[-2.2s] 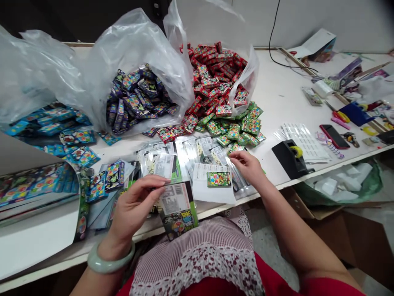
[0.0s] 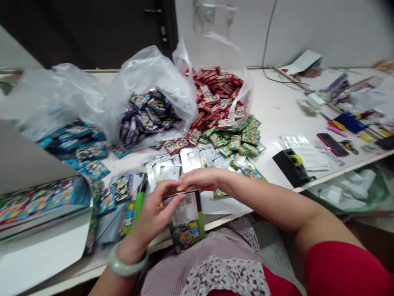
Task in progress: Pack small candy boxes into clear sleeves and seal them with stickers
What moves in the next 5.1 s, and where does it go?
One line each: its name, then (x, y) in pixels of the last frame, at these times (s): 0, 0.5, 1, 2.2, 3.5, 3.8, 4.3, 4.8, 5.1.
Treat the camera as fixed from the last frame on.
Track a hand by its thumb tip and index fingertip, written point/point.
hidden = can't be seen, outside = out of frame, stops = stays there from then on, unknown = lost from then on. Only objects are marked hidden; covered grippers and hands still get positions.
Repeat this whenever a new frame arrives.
green and black printed candy sleeve: (185, 220) (154, 184) (160, 188) (151, 193) (165, 189) (155, 189) (149, 190) (153, 194) (160, 189)
small green candy box: hidden hidden (253, 147) (182, 176) hidden hidden hidden hidden hidden
small red candy box: hidden hidden hidden hidden hidden (192, 138) (194, 140) (197, 154) (195, 152)
left hand: (182, 196)/(180, 187) (132, 190)/(125, 182) (140, 196)/(131, 186) (179, 179)/(175, 176) (166, 210)/(156, 177) (157, 206)/(145, 177) (150, 206)/(135, 178) (156, 208)/(143, 180) (161, 206)/(149, 176)
right hand: (177, 191)/(181, 191) (254, 154)/(252, 148) (256, 148)/(253, 145) (187, 187)/(180, 162) (188, 194)/(173, 178) (194, 141)/(195, 135) (195, 135)/(196, 133) (196, 148)/(196, 141) (197, 160)/(191, 142)

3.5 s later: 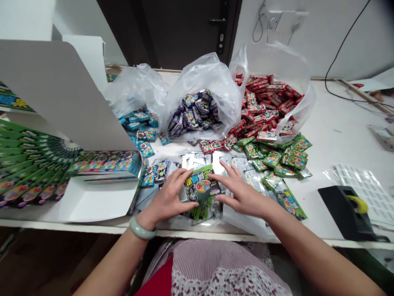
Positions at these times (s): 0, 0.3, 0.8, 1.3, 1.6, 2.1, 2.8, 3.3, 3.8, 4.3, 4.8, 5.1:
green and black printed candy sleeve: (198, 184) (189, 181) (184, 180) (186, 184) (193, 182) (195, 187) (176, 183) (169, 184) (168, 184) (166, 185) (167, 184) (177, 183)
small red candy box: hidden (228, 142) (230, 145) (230, 159) (229, 157) (221, 183) hidden hidden hidden hidden hidden hidden
small purple candy box: hidden hidden hidden hidden hidden hidden (193, 145) (189, 147) (194, 151) (201, 155) (210, 160) (212, 169)
left hand: (194, 203)/(193, 171) (187, 196)/(184, 167) (181, 194)/(177, 166) (186, 198)/(182, 169) (190, 197)/(187, 168) (191, 206)/(191, 172) (176, 202)/(167, 169) (170, 202)/(159, 168) (168, 203)/(157, 172) (165, 203)/(155, 172) (168, 197)/(160, 171) (176, 200)/(169, 172)
right hand: (218, 196)/(209, 176) (230, 145)/(232, 140) (233, 140)/(234, 139) (231, 153)/(232, 146) (229, 165)/(228, 147) (224, 191)/(209, 171) (195, 149)/(193, 149) (189, 149)/(190, 146) (188, 144)/(190, 142) (186, 145)/(185, 142) (216, 154)/(213, 147) (216, 162)/(216, 158)

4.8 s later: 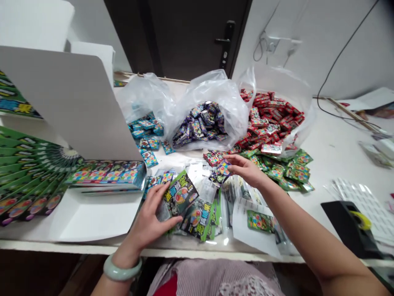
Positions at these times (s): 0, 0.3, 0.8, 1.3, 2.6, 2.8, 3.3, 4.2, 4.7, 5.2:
green and black printed candy sleeve: (177, 197) (187, 197) (189, 195) (200, 198) (191, 198) (192, 199) (152, 212) (149, 213) (170, 202) (189, 201)
small purple candy box: (220, 172) (220, 180) (219, 185) (225, 193) (206, 184) hidden hidden hidden hidden hidden
small blue candy box: hidden hidden hidden hidden hidden hidden hidden (181, 153) (210, 182) (223, 172)
left hand: (178, 212)/(170, 183) (187, 215)/(180, 184) (189, 214)/(183, 183) (193, 218)/(193, 184) (191, 217)/(183, 184) (190, 220)/(182, 187) (148, 249)/(146, 198) (149, 238)/(141, 198) (171, 221)/(162, 190) (186, 220)/(181, 187)
right hand: (227, 167)/(224, 158) (225, 173)/(223, 170) (219, 193)/(216, 174) (236, 202)/(218, 187) (203, 186)/(199, 172) (207, 184)/(205, 167) (164, 156)/(161, 157) (183, 152)/(180, 154) (212, 179)/(211, 164) (224, 187)/(220, 164)

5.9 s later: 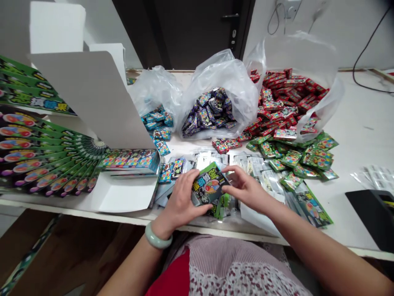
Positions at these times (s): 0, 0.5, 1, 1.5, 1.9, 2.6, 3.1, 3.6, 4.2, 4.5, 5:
green and black printed candy sleeve: (209, 186) (219, 213) (227, 213) (221, 218) (220, 219) (221, 219) (224, 216) (221, 212) (229, 218) (221, 219) (219, 221)
left hand: (208, 203)/(201, 173) (206, 196)/(201, 173) (209, 180)/(208, 180) (213, 184)/(210, 182) (212, 187)/(209, 186) (210, 194)/(213, 191) (209, 189)/(211, 187) (210, 185)/(209, 182) (220, 188)/(219, 189) (216, 186)/(216, 190) (223, 201)/(217, 187)
right hand: (225, 186)/(222, 172) (230, 185)/(233, 175) (235, 182)/(234, 179) (226, 187)/(229, 184) (224, 188)/(227, 190) (232, 194)/(228, 192) (236, 192)/(231, 186) (277, 192)/(275, 192) (248, 186)/(250, 191) (223, 183)/(228, 187) (221, 187)/(222, 187)

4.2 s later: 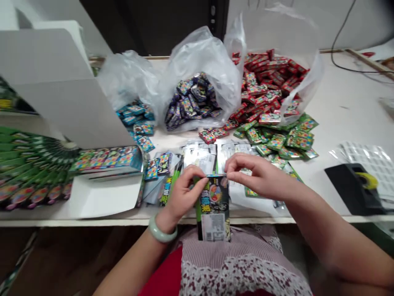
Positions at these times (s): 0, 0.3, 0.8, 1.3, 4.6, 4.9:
green and black printed candy sleeve: (214, 208) (207, 210) (205, 212) (83, 151) hidden hidden
green and black printed candy sleeve: hidden hidden hidden (189, 195) (221, 156) (198, 163)
left hand: (204, 179)/(203, 180) (199, 178)/(200, 182) (208, 192)/(202, 179) (67, 168)/(70, 155) unknown
right hand: (231, 175)/(234, 179) (207, 174)/(212, 178) (205, 178)/(207, 178) (201, 170)/(202, 169) (226, 176)/(216, 156) (207, 167)/(208, 165)

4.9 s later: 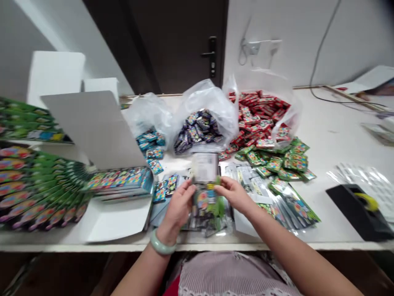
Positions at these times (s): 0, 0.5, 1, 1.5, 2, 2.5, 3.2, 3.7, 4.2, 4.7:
green and black printed candy sleeve: (206, 183) (201, 184) (204, 190) (205, 194) (206, 202) (217, 218) (223, 221) (214, 228) (215, 227) (223, 222)
left hand: (199, 188)/(198, 182) (195, 190)/(194, 182) (198, 197)/(200, 191) (200, 202)/(201, 195) (199, 195)/(199, 188) (207, 197)/(201, 179) (207, 194)/(204, 187) (210, 196)/(206, 197) (210, 205)/(209, 202) (207, 202)/(208, 200)
right hand: (213, 187)/(214, 185) (208, 188)/(203, 187) (213, 183)/(214, 183) (212, 201)/(214, 197) (215, 218)/(215, 210) (228, 197)/(233, 177) (228, 194)/(226, 191) (221, 195)/(223, 198) (227, 205)/(225, 206) (246, 188)/(243, 186)

